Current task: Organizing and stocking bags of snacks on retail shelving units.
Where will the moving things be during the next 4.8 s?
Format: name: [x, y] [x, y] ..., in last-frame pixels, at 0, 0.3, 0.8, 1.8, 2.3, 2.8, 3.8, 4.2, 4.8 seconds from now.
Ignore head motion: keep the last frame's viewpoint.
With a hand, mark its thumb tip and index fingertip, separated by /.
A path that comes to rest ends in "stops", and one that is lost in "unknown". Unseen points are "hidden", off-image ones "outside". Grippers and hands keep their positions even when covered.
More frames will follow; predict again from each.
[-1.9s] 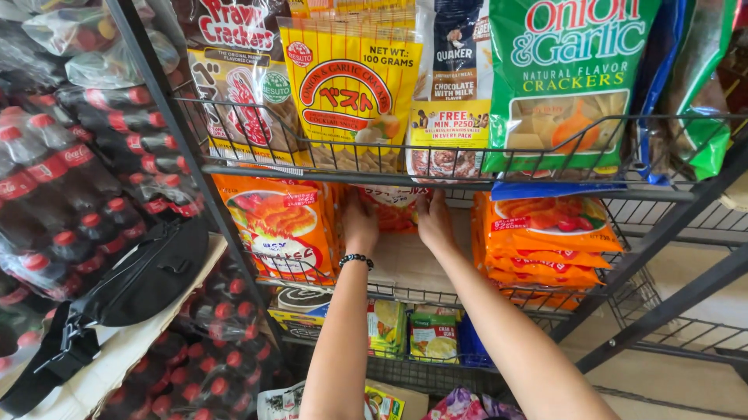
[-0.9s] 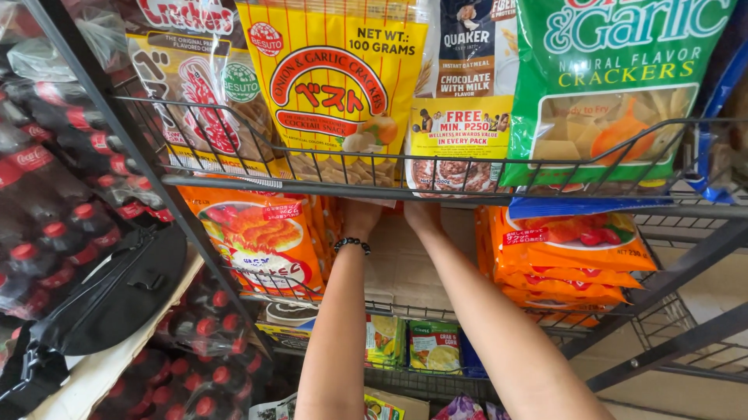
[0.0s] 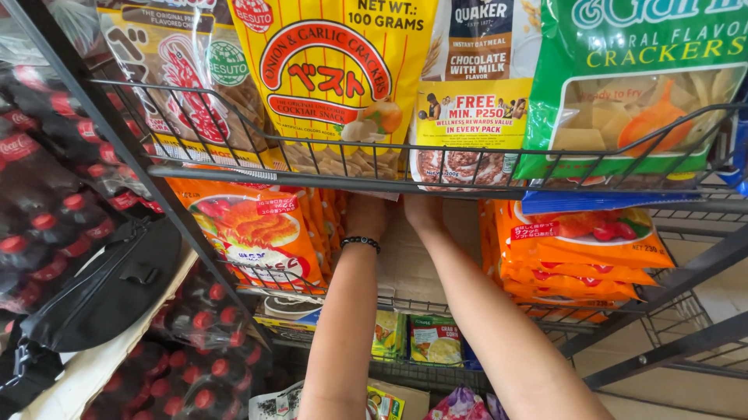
orange bread crumb bag: [582, 232] [582, 232] [582, 232] [582, 232] [582, 232] [582, 232] [590, 236] [587, 277] [564, 307]
left hand: [384, 193]/[380, 177] [391, 188]/[385, 177] [388, 197]/[386, 183] outside unknown
right hand: [407, 178]/[406, 171] [405, 184]/[402, 178] [395, 195]/[395, 178] outside outside outside [674, 322]/[668, 310] outside/[686, 417] outside

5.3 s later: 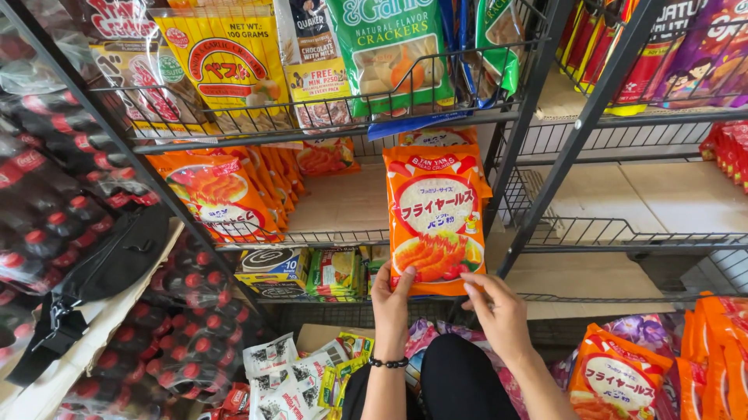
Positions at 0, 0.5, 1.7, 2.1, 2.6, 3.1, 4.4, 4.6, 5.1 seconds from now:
orange bread crumb bag: [436, 218] [429, 220] [368, 227] [376, 236] [377, 241] [376, 295] [335, 183] [334, 181] [326, 179]
left hand: [411, 268]/[408, 259] [396, 263]/[382, 246] [365, 276]/[358, 254] [359, 278]/[361, 262] [347, 272]/[342, 256] [347, 319]/[332, 311] [298, 198]/[287, 185] stops
right hand: [468, 290]/[463, 276] [428, 229]/[382, 208] [392, 220]/[385, 199] [410, 216]/[397, 205] [407, 230]/[398, 208] [405, 295]/[395, 267] [360, 188]/[363, 179] [357, 188]/[360, 177] [349, 181]/[353, 171]

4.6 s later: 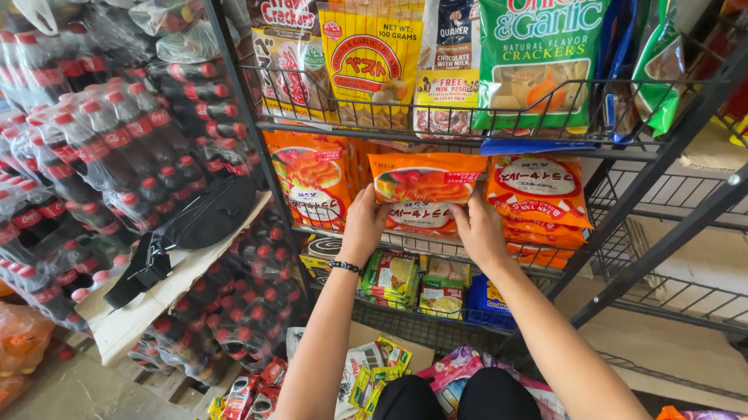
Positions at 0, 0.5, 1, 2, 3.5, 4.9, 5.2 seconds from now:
orange bread crumb bag: [425, 192] [414, 188] [413, 186] [408, 172] [413, 168] [418, 165] [418, 165]
left hand: [389, 204]/[383, 189] [386, 199]/[376, 188] [389, 193]/[376, 183] [388, 171]/[379, 157] [407, 168]/[407, 164] [427, 213]/[426, 195] [502, 259]/[500, 248]
right hand: [451, 204]/[456, 194] [440, 195]/[446, 186] [440, 188]/[447, 183] [432, 166]/[442, 148] [423, 168]/[419, 157] [471, 236]/[470, 221] [573, 245]/[576, 232]

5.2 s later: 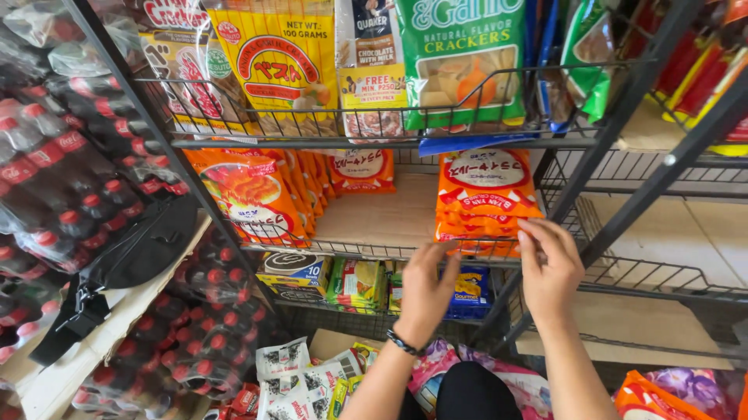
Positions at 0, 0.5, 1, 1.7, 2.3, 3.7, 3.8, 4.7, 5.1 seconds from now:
orange bread crumb bag: [487, 177] [482, 184] [469, 225] [462, 279] [462, 246] [443, 273] [443, 276] [447, 292] [448, 296]
left hand: [455, 255]/[452, 243] [472, 267]/[475, 260] [462, 279]/[460, 270] [407, 338]/[402, 311] [429, 313]/[393, 274] [412, 317]/[410, 302] [412, 320]/[410, 304] [419, 327]/[419, 319] [418, 329]/[417, 318]
right hand: [522, 234]/[523, 220] [502, 242]/[500, 236] [479, 315]/[476, 303] [492, 308]/[511, 262] [511, 271]/[519, 245] [492, 279]/[483, 262] [491, 282]/[481, 267] [495, 294]/[484, 282] [493, 298]/[483, 286]

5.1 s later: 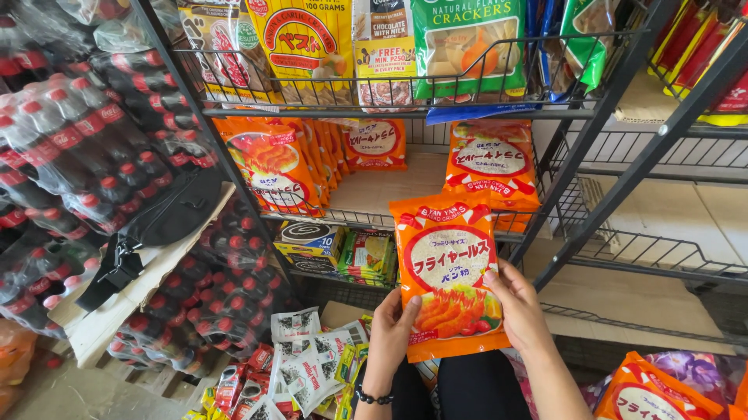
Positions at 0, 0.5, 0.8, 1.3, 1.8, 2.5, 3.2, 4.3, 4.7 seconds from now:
orange bread crumb bag: [450, 274] [427, 242] [409, 199] [397, 169] [380, 172] [372, 164] [367, 155] [365, 144] [362, 146]
left hand: [418, 296]/[418, 288] [398, 270]/[387, 254] [374, 225]/[359, 209] [360, 187]/[348, 173] [353, 186]/[342, 179] [345, 181]/[337, 178] [339, 172]/[336, 168] [344, 154]/[339, 148] [349, 158]/[333, 138]
right hand: [491, 272]/[482, 262] [471, 260]/[467, 243] [450, 220]/[454, 201] [428, 187]/[427, 179] [411, 184]/[422, 188] [402, 167]/[410, 170] [400, 156]/[403, 157] [397, 144]/[396, 136] [394, 147]/[397, 131]

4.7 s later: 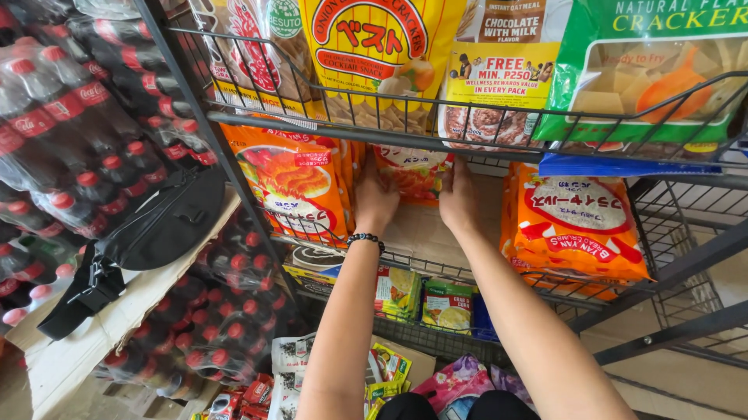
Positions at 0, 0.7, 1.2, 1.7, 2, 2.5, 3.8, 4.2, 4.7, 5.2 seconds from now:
orange bread crumb bag: [411, 168] [410, 169] [407, 171] [404, 170] [408, 169] [420, 168] [444, 184] stops
orange bread crumb bag: [576, 215] [576, 215] [576, 215] [576, 215] [576, 215] [576, 215] [570, 283] [556, 296] [501, 343] [488, 385]
left hand: [391, 179]/[372, 151] [406, 195]/[383, 147] [403, 199]/[383, 150] [406, 208]/[411, 158] [403, 205]/[410, 160] [416, 200]/[414, 155] [579, 419]/[587, 405] [560, 407]/[546, 373] outside/[460, 397] [409, 411]/[401, 370]
right hand: [448, 170]/[454, 150] [436, 176]/[452, 144] [435, 181]/[443, 149] [429, 193]/[426, 150] [430, 197]/[426, 151] [479, 256]/[473, 235] [639, 382]/[609, 342] [582, 414]/[580, 378] [641, 389]/[599, 354] outside/[552, 402]

